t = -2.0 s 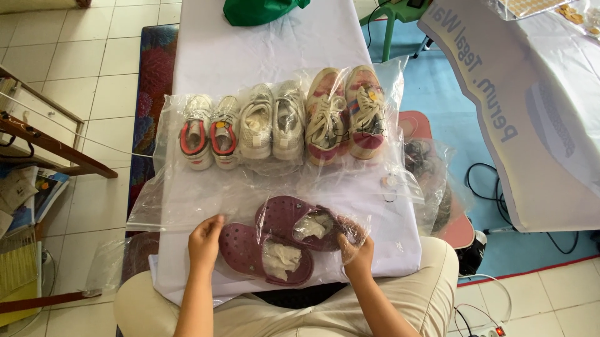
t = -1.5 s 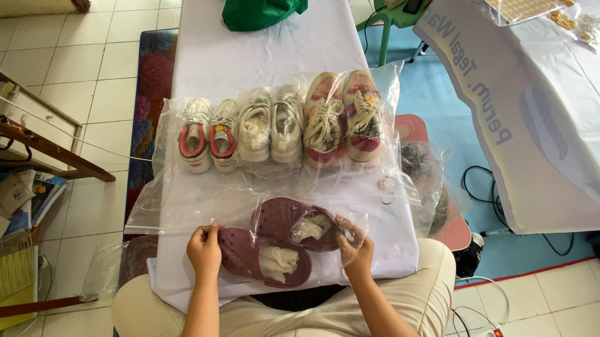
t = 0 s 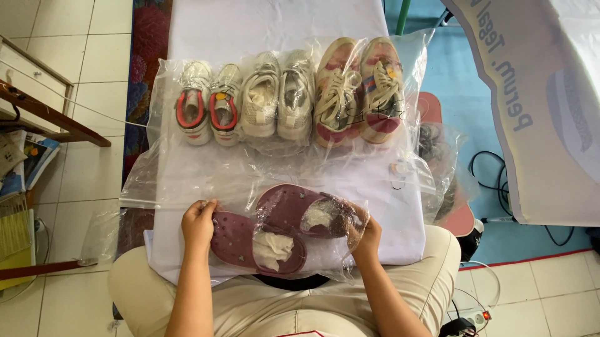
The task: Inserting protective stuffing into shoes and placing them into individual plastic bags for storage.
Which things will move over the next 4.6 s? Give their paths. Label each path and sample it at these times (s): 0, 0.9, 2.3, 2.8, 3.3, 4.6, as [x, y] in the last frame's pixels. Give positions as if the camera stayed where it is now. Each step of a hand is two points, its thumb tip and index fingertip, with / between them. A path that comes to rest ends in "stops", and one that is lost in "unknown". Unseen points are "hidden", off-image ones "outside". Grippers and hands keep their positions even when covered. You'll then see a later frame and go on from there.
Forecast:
purple clog with paper stuffing: [306, 212] [349, 198] [349, 201] stops
purple clog with paper stuffing: [258, 243] [238, 230] [230, 235] [215, 239] [230, 246] [267, 251]
thin clear plastic bag: [279, 228] [255, 213] [246, 212] [228, 216] [252, 219] [286, 229]
left hand: [217, 202]/[218, 210] [185, 206]/[188, 209] [193, 218]/[183, 213] [173, 222]/[170, 214] [192, 217]/[186, 211] [220, 209]/[219, 207]
right hand: [341, 219]/[349, 206] [390, 209]/[391, 199] [380, 213]/[384, 206] [370, 215]/[368, 210] [346, 222]/[340, 224] [320, 243]/[316, 234]

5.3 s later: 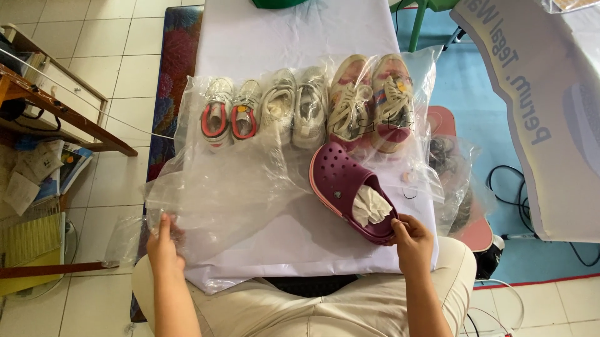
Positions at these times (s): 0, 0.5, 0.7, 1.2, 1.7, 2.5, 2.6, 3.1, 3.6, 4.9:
purple clog with paper stuffing: [361, 204] [361, 204] [361, 204] [361, 204] [359, 208] [340, 198] stops
purple clog with paper stuffing: [353, 194] [343, 213] [328, 222] [297, 219] [299, 213] stops
thin clear plastic bag: [230, 197] [195, 203] [189, 203] [248, 186] [230, 192] [259, 202] [273, 202] [327, 229] [477, 203] [453, 195]
left hand: [163, 214]/[168, 218] [121, 227]/[133, 222] [113, 228]/[119, 231] [170, 215]/[174, 216] [161, 213]/[160, 218] [194, 217]/[192, 223] [207, 218]/[207, 230] [293, 231]/[289, 220] [235, 218]/[234, 215] [251, 223]/[250, 219]
right hand: [395, 221]/[392, 220] [389, 233]/[388, 237] [371, 240]/[370, 243] [325, 246]/[330, 250] [381, 225]/[389, 212] [339, 257]/[338, 225] [333, 269]/[330, 214] [314, 255]/[318, 232] [460, 214]/[487, 206] [432, 202]/[448, 205]

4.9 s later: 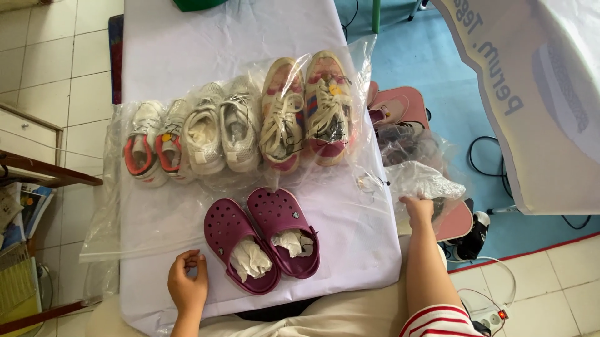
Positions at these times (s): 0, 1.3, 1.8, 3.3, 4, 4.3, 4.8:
thin clear plastic bag: [422, 185] [419, 191] [407, 193] [362, 225] [427, 202] [441, 182] [432, 167]
clear zip-top plastic bag: [412, 154] [381, 207] [374, 220] [313, 221] [203, 215] [202, 218] [190, 216]
left hand: [200, 257]/[198, 253] [308, 275]/[311, 248] [330, 241]/[310, 228] [255, 237]/[241, 250] [172, 258]/[172, 255] [185, 256]/[178, 255] [187, 257]/[186, 257]
right hand: [401, 196]/[419, 195] [326, 245]/[336, 227] [301, 279]/[300, 269] [385, 233]/[370, 223] [464, 208]/[478, 206] [460, 197]/[467, 188] [428, 167]/[445, 161]

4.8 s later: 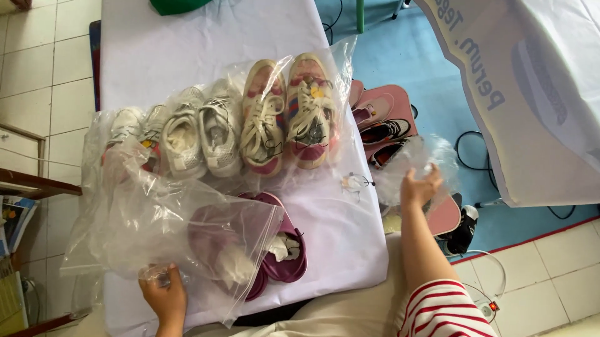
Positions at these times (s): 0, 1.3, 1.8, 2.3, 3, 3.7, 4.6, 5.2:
thin clear plastic bag: [417, 170] [410, 180] [403, 184] [405, 182] [407, 174] [407, 180] [406, 170] [408, 178]
right hand: [414, 171]/[430, 165] [396, 178]/[424, 166] [427, 169]/[440, 174] [430, 214]/[440, 197] [396, 188]/[424, 168] [373, 198]/[383, 187] [375, 203]/[393, 188] [391, 198]/[397, 188]

